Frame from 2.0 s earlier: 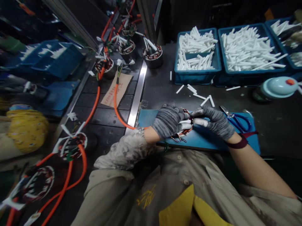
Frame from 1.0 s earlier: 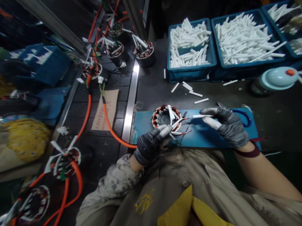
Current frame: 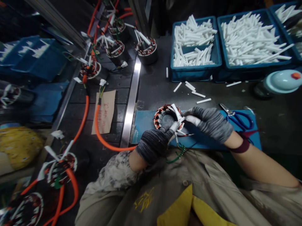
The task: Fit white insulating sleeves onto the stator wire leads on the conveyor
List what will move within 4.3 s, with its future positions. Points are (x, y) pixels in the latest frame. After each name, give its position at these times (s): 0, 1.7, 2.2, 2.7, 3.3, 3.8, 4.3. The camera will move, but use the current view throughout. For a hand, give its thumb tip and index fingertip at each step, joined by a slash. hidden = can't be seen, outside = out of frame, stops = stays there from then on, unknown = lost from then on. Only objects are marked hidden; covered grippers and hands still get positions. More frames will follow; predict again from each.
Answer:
copper-wound stator with orange cable: (168, 121) (168, 123) (136, 132) (70, 152) (59, 170) (39, 205) (39, 205)
copper-wound stator with orange cable: (116, 51) (116, 51) (116, 51) (116, 51) (110, 60) (117, 75) (150, 112)
white insulating sleeve: (182, 119) (189, 118) hidden hidden hidden hidden hidden
white insulating sleeve: (204, 101) (188, 133) hidden hidden hidden hidden hidden
right hand: (185, 119)/(181, 117) (207, 122)/(199, 124) (201, 127)/(196, 126) (200, 130)/(195, 128) (198, 131)/(194, 128) stops

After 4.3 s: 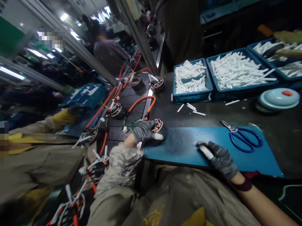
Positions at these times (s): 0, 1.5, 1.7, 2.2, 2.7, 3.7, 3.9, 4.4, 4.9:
copper-wound stator with orange cable: (155, 128) (174, 146) (174, 146) (175, 144) (176, 144) (173, 133) stops
white insulating sleeve: (199, 113) (199, 113) (199, 113) (199, 113) (199, 113) (199, 129) (196, 128) (188, 129) (196, 129)
left hand: (163, 136)/(160, 129) (174, 143)/(172, 141) (173, 148)/(173, 145) (175, 144)/(174, 139) (175, 153)/(181, 138) (174, 145)/(175, 138) stops
right hand: (201, 147)/(197, 145) (178, 147)/(178, 143) (178, 147)/(176, 143) (177, 143)/(178, 141) (191, 153)/(193, 147) (202, 130)/(200, 126) (201, 129)/(196, 125) (193, 132)/(190, 130) (191, 133)/(193, 129)

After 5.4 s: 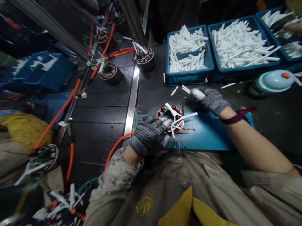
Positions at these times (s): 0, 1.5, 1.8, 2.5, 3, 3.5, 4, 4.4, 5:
copper-wound stator with orange cable: (170, 120) (169, 119) (169, 119) (168, 117) (168, 118) (135, 133) (63, 165) stops
copper-wound stator with orange cable: (110, 73) (110, 73) (110, 73) (110, 73) (110, 73) (110, 73) (110, 73) (96, 88) (148, 127)
white insulating sleeve: (189, 116) (186, 108) (186, 107) (187, 108) (186, 108) hidden hidden hidden hidden
white insulating sleeve: (187, 89) (185, 124) (192, 123) (187, 123) (188, 122) hidden hidden hidden hidden
left hand: (169, 135)/(172, 121) (175, 126)/(177, 120) (175, 127)/(178, 119) (175, 126)/(177, 120) (174, 132)/(171, 121) unknown
right hand: (189, 93)/(189, 98) (184, 120)/(180, 131) (195, 124)/(191, 123) (187, 123)/(184, 128) (207, 114)/(196, 119) (204, 122)/(199, 123) (204, 122)/(198, 122) (202, 124)/(197, 123) (178, 137)/(174, 130)

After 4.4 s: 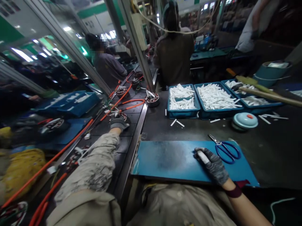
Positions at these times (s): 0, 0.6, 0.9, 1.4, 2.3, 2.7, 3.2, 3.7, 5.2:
copper-wound stator with orange cable: (119, 118) (152, 149) (163, 156) (173, 160) (176, 160) (175, 159) (178, 158) (173, 157) (169, 151)
white insulating sleeve: (180, 124) (180, 124) (180, 124) (180, 124) (180, 124) (180, 124) (180, 124) (180, 124) (198, 152)
left hand: (138, 119)/(129, 121) (160, 159)/(157, 149) (171, 141)/(178, 137) (167, 151)/(160, 144) (174, 157)/(173, 153) (174, 159)/(174, 156) (189, 155)/(180, 151) (156, 158)/(156, 154) (169, 168)/(174, 160)
right hand: (198, 152)/(194, 151) (177, 163)/(173, 156) (161, 167)/(156, 157) (181, 146)/(180, 146) (178, 157)/(175, 153) (173, 157)/(179, 158) (187, 152)/(188, 149) (188, 174)/(184, 161) (202, 154)/(199, 150)

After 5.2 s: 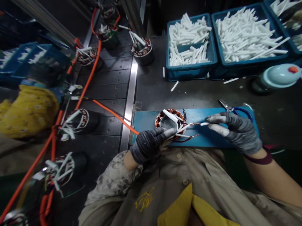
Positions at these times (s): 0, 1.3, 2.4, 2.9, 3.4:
white insulating sleeve: (207, 124) (195, 123) stops
white insulating sleeve: (175, 86) (174, 86) (192, 135) (188, 135) (187, 138)
left hand: (170, 140)/(174, 131) (180, 140)/(182, 127) (178, 135)/(182, 129) (180, 135)/(182, 130) (177, 139)/(182, 130)
right hand: (211, 125)/(208, 121) (172, 90)/(170, 90) (196, 136)/(190, 131) (191, 136)/(186, 131) (188, 127)/(186, 145)

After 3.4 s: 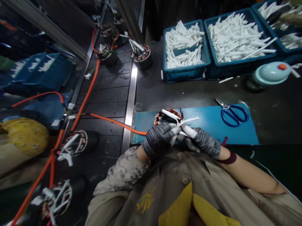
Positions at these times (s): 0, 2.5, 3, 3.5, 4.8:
copper-wound stator with orange cable: (168, 124) hidden hidden (78, 148) (78, 148)

